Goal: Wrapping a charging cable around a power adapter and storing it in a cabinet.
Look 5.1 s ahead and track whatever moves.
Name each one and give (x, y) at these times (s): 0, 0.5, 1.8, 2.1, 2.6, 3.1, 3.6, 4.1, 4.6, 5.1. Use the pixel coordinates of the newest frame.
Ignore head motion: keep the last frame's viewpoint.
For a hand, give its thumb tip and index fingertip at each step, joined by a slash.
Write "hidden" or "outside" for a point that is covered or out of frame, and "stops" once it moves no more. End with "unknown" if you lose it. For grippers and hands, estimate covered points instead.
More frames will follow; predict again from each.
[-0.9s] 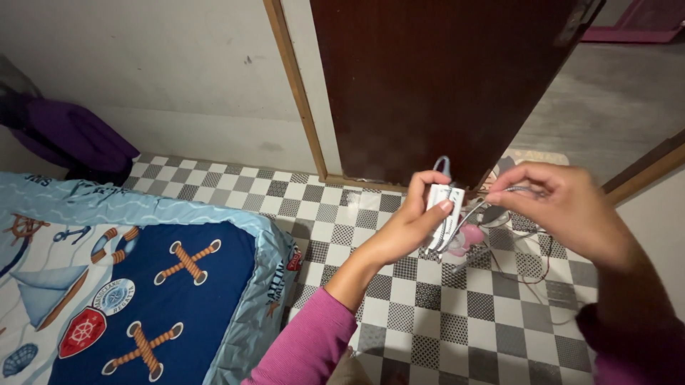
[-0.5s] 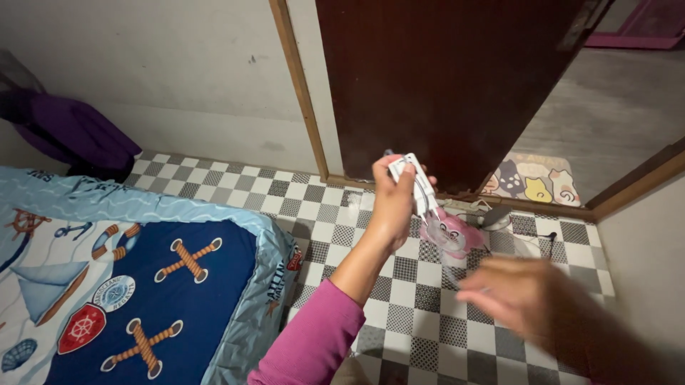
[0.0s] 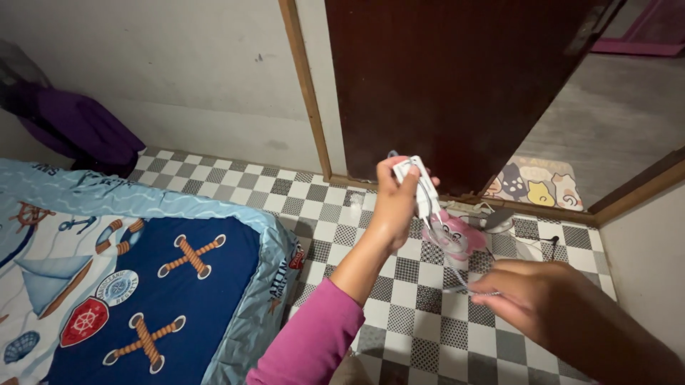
white power adapter: (418, 186) (431, 191) (456, 198) (424, 173) (418, 173) (457, 213) (476, 220) (447, 202) (434, 201) (433, 197)
gray charging cable: (439, 235) (441, 234) (459, 205) (432, 191) (427, 198) (455, 199) (490, 203) (447, 176) (455, 198) (458, 194)
left hand: (416, 169)/(409, 161) (439, 181)/(431, 168) (460, 185)/(460, 155) (422, 162)/(419, 139) (413, 167)/(413, 143) (471, 211)/(475, 180) (489, 229)/(491, 177) (439, 173)/(452, 156) (418, 168)/(450, 167) (414, 164)/(453, 161)
right hand: (481, 311)/(481, 303) (476, 263)/(473, 251) (470, 206)/(456, 216) (446, 234)/(434, 226) (446, 250)/(439, 243) (470, 207)/(465, 202) (515, 181)/(508, 179) (474, 188)/(461, 188) (465, 193)/(457, 196) (474, 179)/(462, 180)

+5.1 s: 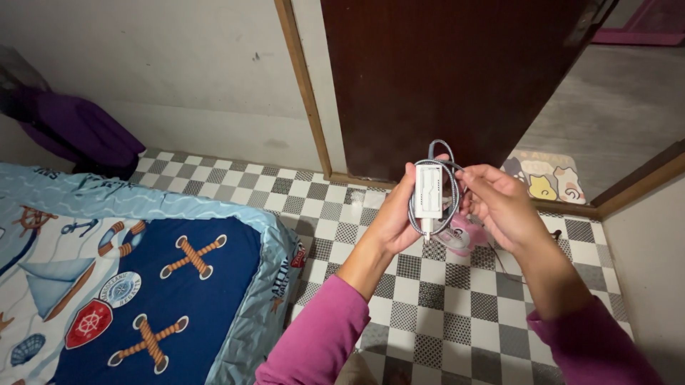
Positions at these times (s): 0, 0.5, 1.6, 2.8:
white power adapter: (428, 194) (420, 183) (405, 166) (398, 167)
gray charging cable: (454, 190) (443, 184) (421, 163) (414, 171)
left hand: (408, 162)/(447, 157) (399, 158)/(435, 152) (380, 148)/(407, 137) (370, 149)/(387, 134)
right hand: (469, 175)/(457, 176) (453, 172)/(448, 170) (417, 192)/(427, 171) (426, 202)/(433, 198)

